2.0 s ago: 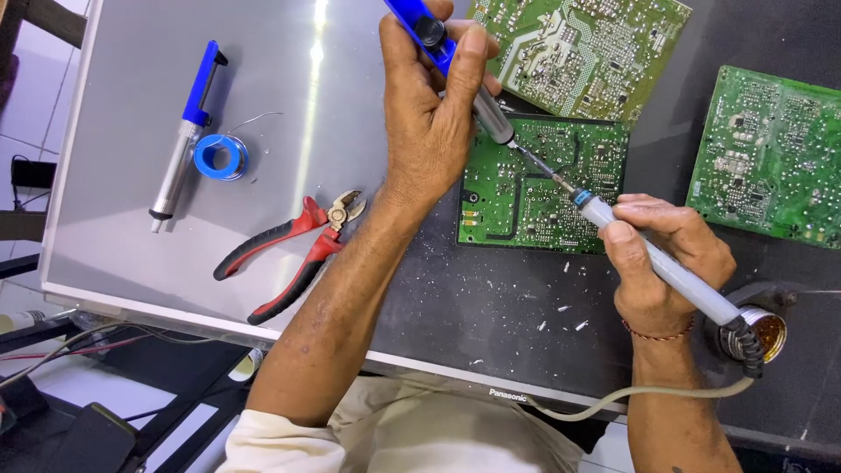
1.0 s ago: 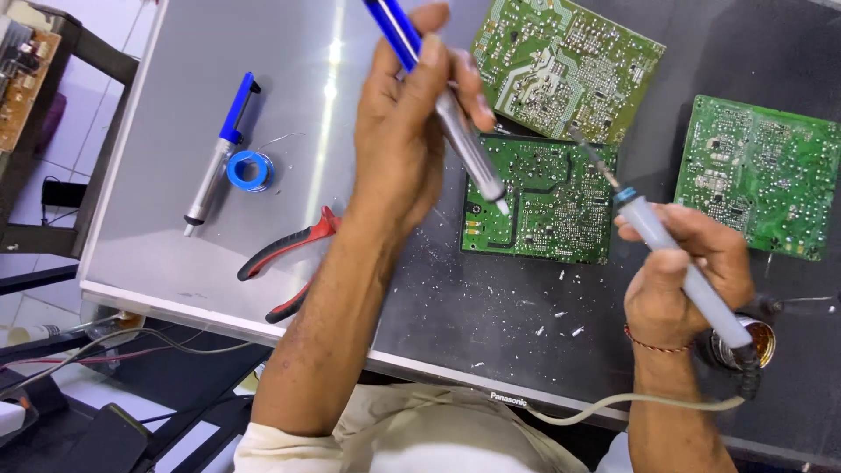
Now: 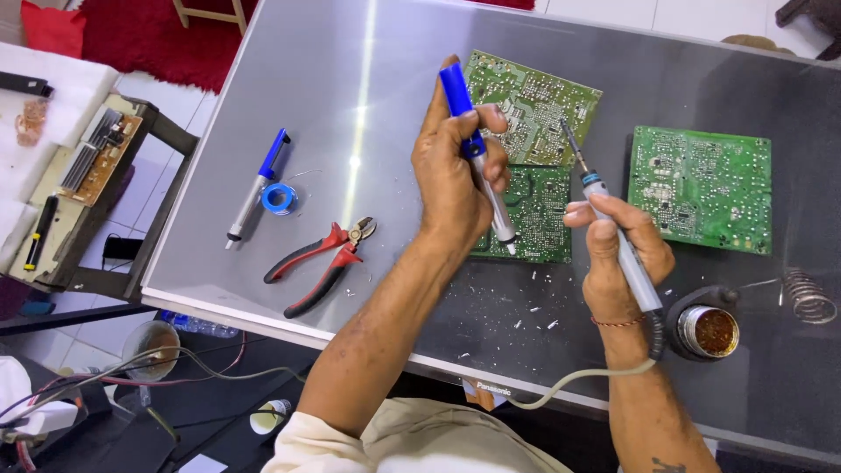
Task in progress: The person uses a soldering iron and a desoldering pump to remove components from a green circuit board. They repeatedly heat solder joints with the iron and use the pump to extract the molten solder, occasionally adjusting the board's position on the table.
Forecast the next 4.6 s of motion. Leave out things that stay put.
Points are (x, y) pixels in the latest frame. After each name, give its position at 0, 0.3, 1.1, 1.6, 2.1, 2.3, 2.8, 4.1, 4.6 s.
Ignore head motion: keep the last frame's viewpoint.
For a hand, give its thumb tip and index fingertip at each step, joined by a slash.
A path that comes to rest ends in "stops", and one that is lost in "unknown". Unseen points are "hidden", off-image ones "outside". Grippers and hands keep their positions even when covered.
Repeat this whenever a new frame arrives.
grey soldering iron: (612, 230) (620, 226) (553, 178) (562, 153) (587, 129) (594, 97) (559, 120) (597, 165) (593, 149)
blue and silver desoldering pump: (477, 158) (490, 161) (493, 240) (509, 211) (539, 190) (562, 183) (754, 254) (695, 157) (694, 152)
left hand: (469, 120)/(450, 66) (479, 113)/(497, 80) (522, 245)/(559, 220) (558, 206)/(582, 194) (585, 112)/(627, 170) (581, 106)/(649, 153) (590, 161)/(600, 147) (616, 231)/(625, 213) (613, 221)/(623, 205)
right hand: (601, 225)/(595, 198) (601, 227)/(603, 200) (538, 228)/(546, 136) (569, 229)/(567, 112) (598, 232)/(635, 107) (564, 223)/(594, 169) (750, 276)/(759, 224) (732, 128)/(740, 55) (736, 121)/(765, 38)

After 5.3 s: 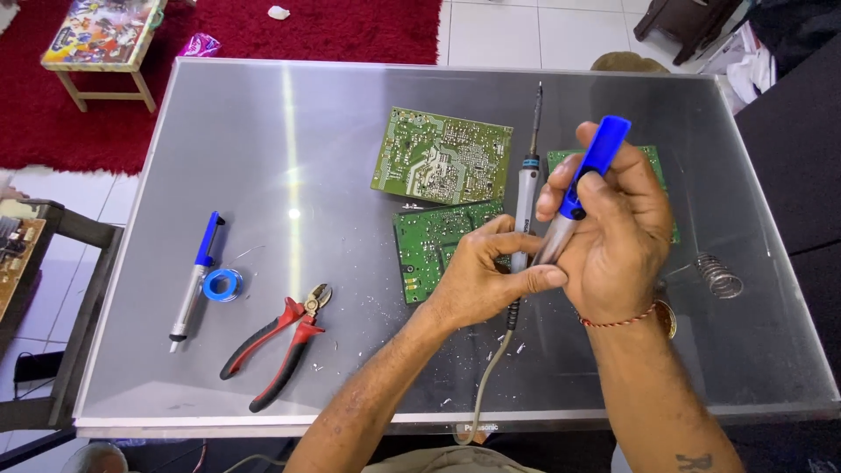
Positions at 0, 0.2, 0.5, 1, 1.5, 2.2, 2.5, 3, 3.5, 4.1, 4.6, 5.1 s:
grey soldering iron: (526, 204) (523, 202) (539, 226) (572, 241) (547, 241) (533, 245) (528, 246) stops
blue and silver desoldering pump: (573, 204) (565, 194) (591, 231) (400, 199) (341, 160) (356, 171) (348, 170) (357, 175) (357, 175) (361, 176) (336, 175) (343, 178)
left hand: (558, 278)/(556, 256) (558, 267)/(549, 268) (570, 310)/(575, 283) (447, 271)/(451, 248) (374, 164)/(360, 139) (360, 162)/(365, 160) (359, 166)/(359, 164) (369, 170)/(369, 167) (369, 171)/(367, 168) (374, 173)/(373, 171) (337, 166)/(343, 161) (346, 168)/(349, 164)
right hand: (589, 179)/(584, 137) (625, 195)/(628, 157) (548, 273)/(540, 227) (548, 242)/(563, 222) (545, 228)/(532, 224) (535, 236)/(532, 233) (525, 236)/(526, 238) (519, 236)/(518, 235) stops

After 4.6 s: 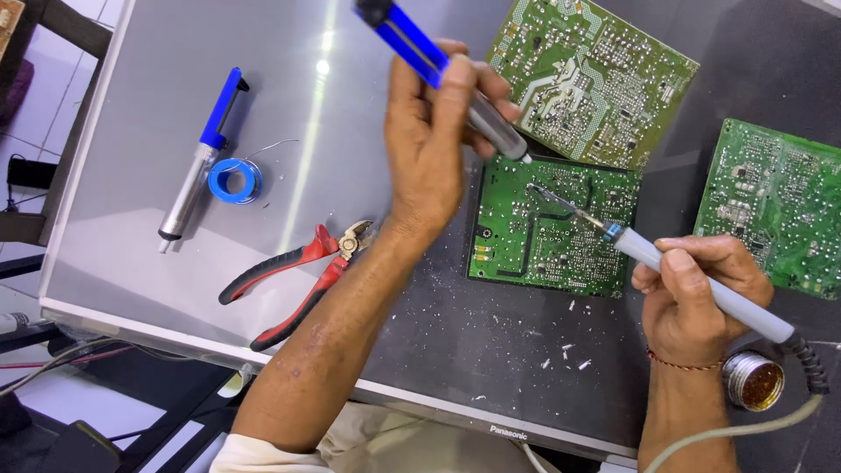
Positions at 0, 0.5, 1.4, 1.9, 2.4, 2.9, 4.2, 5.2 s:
blue and silver desoldering pump: (447, 81) (461, 94) (469, 96) (459, 98) (422, 125) (429, 144) (485, 112) (437, 90)
left hand: (456, 67)/(464, 57) (476, 77)/(478, 69) (489, 88)/(487, 77) (453, 60)/(484, 58) (448, 68)/(450, 123) (359, 45)/(462, 142) (519, 108)/(497, 73) (439, 60)/(421, 43)

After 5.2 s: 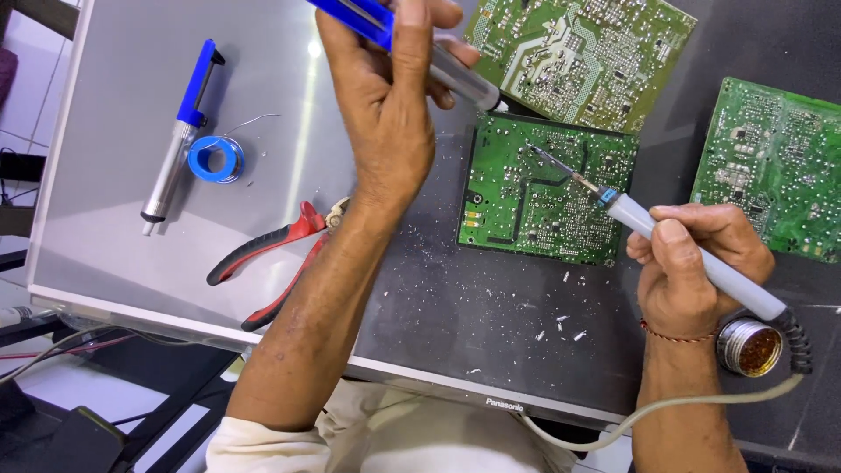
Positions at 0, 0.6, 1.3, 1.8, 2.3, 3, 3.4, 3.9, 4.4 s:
blue and silver desoldering pump: (410, 46) (437, 59) (441, 64) (415, 62) (406, 62) (453, 41) (470, 60) (474, 68) (389, 31)
left hand: (408, 10)/outside (460, 40)/(440, 11) (463, 45)/(448, 6) outside/(440, 20) (374, 3)/(446, 25) (478, 26)/(462, 1) (501, 51)/(484, 29) (507, 58)/(490, 38) outside
right hand: (665, 224)/(665, 215) (653, 219)/(651, 209) (652, 219)/(651, 211) (655, 218)/(652, 207) (654, 217)/(647, 209) (651, 221)/(648, 212) (652, 220)/(647, 212) (653, 218)/(648, 207) (672, 227)/(672, 216)

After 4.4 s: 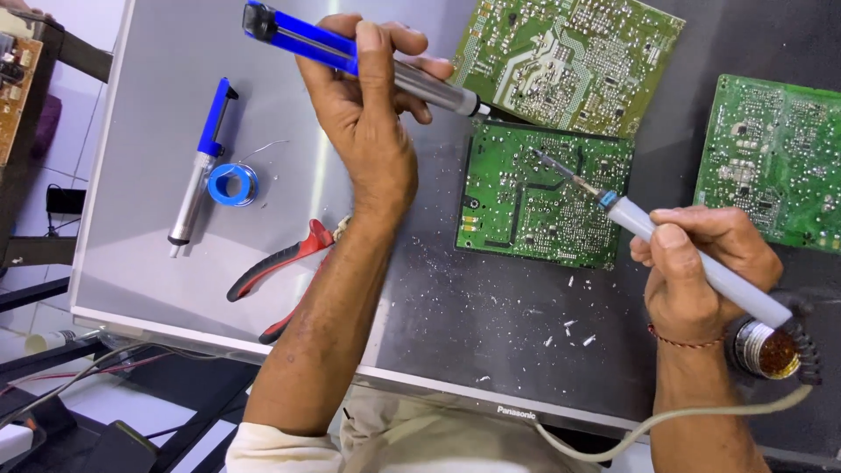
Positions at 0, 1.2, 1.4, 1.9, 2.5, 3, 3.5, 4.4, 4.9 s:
grey soldering iron: (664, 239) (618, 230) (619, 230) (617, 230) (617, 230) (614, 234) (612, 240) stops
blue and silver desoldering pump: (371, 63) (410, 94) (411, 94) (408, 85) (412, 82) (420, 87) (413, 96) (383, 95) (419, 90)
left hand: (362, 35)/(360, 29) (426, 72)/(411, 55) (428, 77)/(416, 60) (423, 61)/(395, 20) (422, 60)/(387, 14) (436, 72)/(413, 34) (410, 54)/(403, 29) (359, 55)/outside (430, 56)/(385, 1)
right hand: (665, 227)/(667, 217) (611, 215)/(617, 207) (612, 214)/(616, 207) (610, 214)/(613, 209) (611, 213)/(615, 209) (609, 217)/(610, 208) (606, 225)/(611, 213) (603, 229)/(602, 213) (601, 228)/(602, 215)

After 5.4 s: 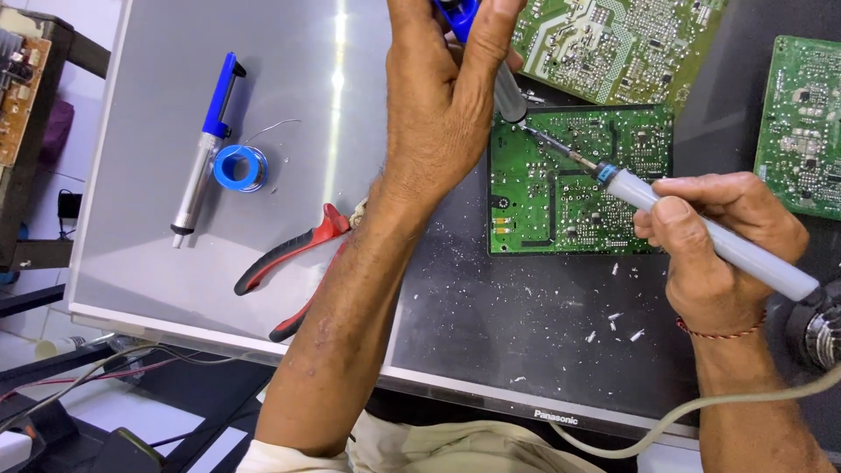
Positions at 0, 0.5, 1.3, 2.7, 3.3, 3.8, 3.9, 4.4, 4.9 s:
blue and silver desoldering pump: (476, 46) (482, 49) (444, 35) (427, 49) (391, 69) (391, 69) (392, 66) (387, 55) (381, 53)
left hand: (506, 5)/outside (512, 13)/outside outside outside outside/(406, 41) outside/(428, 48) outside/(429, 11) (373, 0)/outside outside
right hand: (666, 192)/(668, 184) (675, 197)/(678, 183) (667, 196)/(671, 185) (661, 201)/(668, 192) (661, 200)/(667, 192) (658, 201)/(663, 191) stops

